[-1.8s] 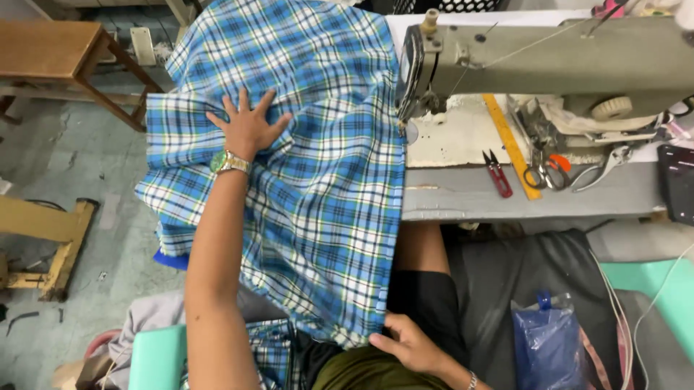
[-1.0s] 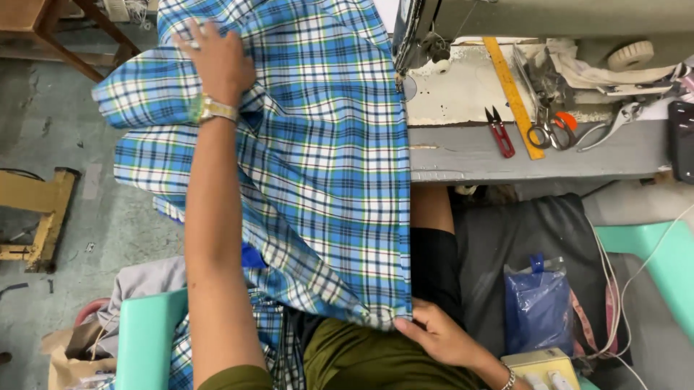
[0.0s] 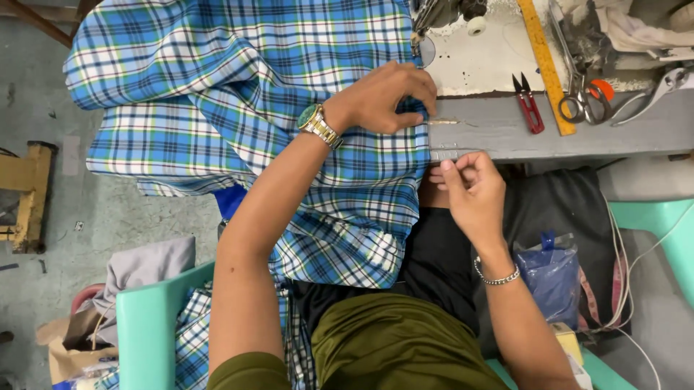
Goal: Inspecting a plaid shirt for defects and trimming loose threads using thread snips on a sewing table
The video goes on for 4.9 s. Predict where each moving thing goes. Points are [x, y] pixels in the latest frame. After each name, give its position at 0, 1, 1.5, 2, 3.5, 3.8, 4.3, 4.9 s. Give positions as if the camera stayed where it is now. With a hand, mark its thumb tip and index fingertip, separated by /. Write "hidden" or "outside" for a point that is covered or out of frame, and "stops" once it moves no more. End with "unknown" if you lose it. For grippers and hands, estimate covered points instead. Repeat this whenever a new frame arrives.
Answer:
left hand: [422, 122]/[430, 119] [438, 128]/[427, 121] [436, 127]/[426, 121] [443, 131]/[425, 120] [437, 132]/[426, 126] [434, 143]/[428, 126] [428, 138]/[429, 131] [428, 138]/[423, 142]
right hand: [445, 163]/[454, 171] [426, 155]/[427, 157] [427, 157]/[428, 171] [426, 160]/[429, 166] [428, 158]/[433, 156] [428, 160]/[433, 155] [428, 162]/[429, 154] [424, 164]/[419, 156]

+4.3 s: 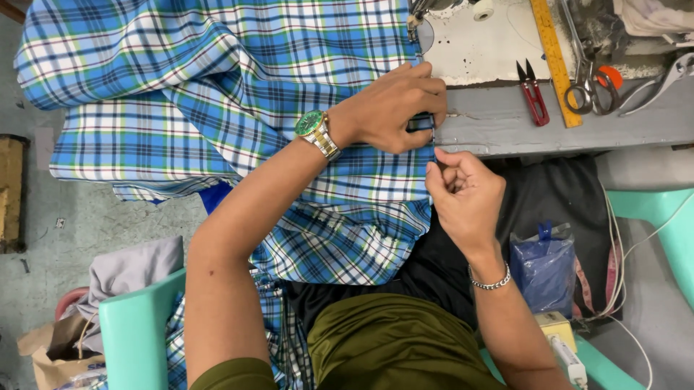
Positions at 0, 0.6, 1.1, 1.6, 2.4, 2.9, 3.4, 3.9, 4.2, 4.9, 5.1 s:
left hand: [430, 136]/[432, 128] [430, 136]/[425, 139] [418, 137]/[421, 139] [424, 139]/[423, 141] [406, 80]/[420, 49] [420, 65]/[387, 34] [425, 125]/[396, 49] [427, 117]/[403, 37] [428, 115]/[404, 35] [425, 82]/[411, 21] [427, 91]/[408, 28]
right hand: [431, 163]/[431, 154] [426, 165]/[421, 156] [427, 162]/[420, 159] [427, 143]/[430, 149] [430, 143]/[439, 156] [430, 145]/[436, 163] [427, 151]/[435, 167] [429, 153]/[433, 166] [426, 151]/[430, 165] [422, 120]/[428, 136] [423, 120]/[427, 135]

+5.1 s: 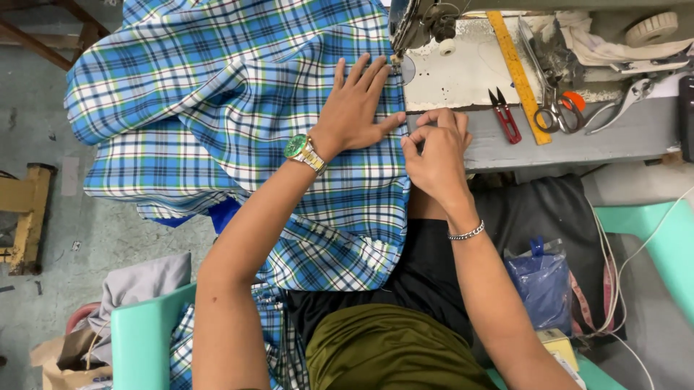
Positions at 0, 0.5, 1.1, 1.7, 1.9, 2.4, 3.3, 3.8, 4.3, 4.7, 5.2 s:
blue plaid shirt: [266, 130] [267, 125] [264, 123] [264, 119] [263, 115] [262, 119] [260, 113] [262, 117] [261, 125] stops
left hand: [406, 115]/[389, 65] [407, 108]/[389, 53] [401, 102]/[390, 59] [400, 92]/[388, 50] [398, 79]/[388, 38] [394, 88]/[386, 49] [390, 96]/[381, 59] [213, 105]/[173, 82] [211, 105]/[174, 77] stops
right hand: [405, 140]/[410, 153] [405, 127]/[412, 142] [401, 114]/[407, 128] [402, 98]/[407, 117] [400, 87]/[406, 104] [399, 86]/[409, 106] [385, 131]/[402, 138] [385, 261]/[388, 234] [344, 278]/[348, 261] [323, 275]/[332, 231] [339, 281]/[336, 247]

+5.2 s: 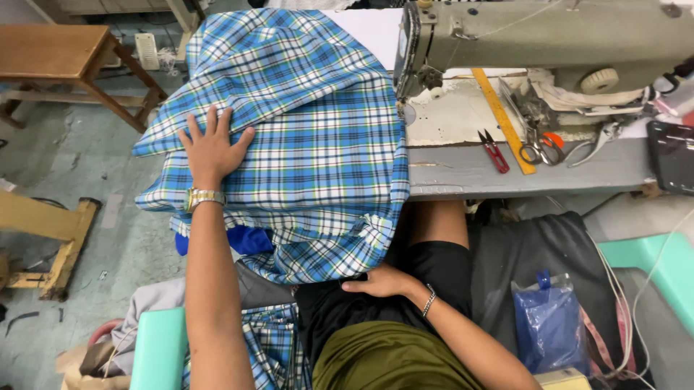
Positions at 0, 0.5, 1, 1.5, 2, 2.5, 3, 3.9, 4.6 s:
blue plaid shirt: [291, 148] [295, 144] [309, 157] [303, 157] [299, 155] [294, 154] [299, 147] [302, 155] [313, 145]
left hand: [255, 129]/[229, 111] [258, 127]/[234, 107] [260, 124]/[236, 101] [260, 122]/[239, 100] [256, 121]/[237, 100] [257, 123]/[236, 102] [261, 123]/[240, 100] [258, 120]/[235, 101] [311, 72]/[280, 52]
right hand: [347, 290]/[346, 262] [355, 307]/[366, 307] [439, 330]/[465, 331] [438, 303]/[421, 285] [462, 267]/[453, 238] [572, 234]/[572, 211] [679, 201]/outside [416, 241]/[417, 214] [404, 258]/[414, 267]

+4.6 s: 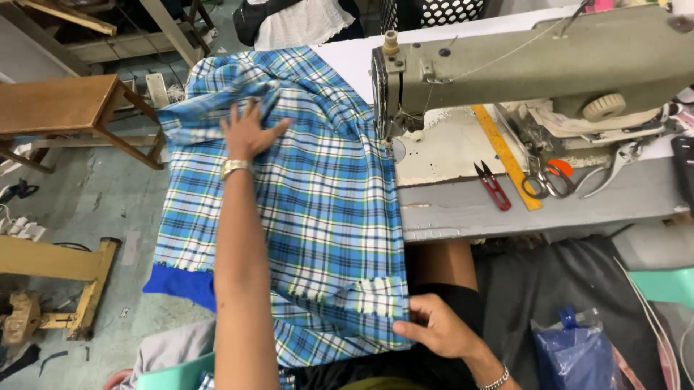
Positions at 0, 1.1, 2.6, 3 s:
left hand: [290, 120]/[260, 100] [165, 232]/[171, 243] [156, 70]/[149, 86] [232, 96]/[224, 85]
right hand: [392, 324]/[406, 331] [374, 347]/[368, 336] [375, 372]/[408, 376] [381, 371]/[417, 377]

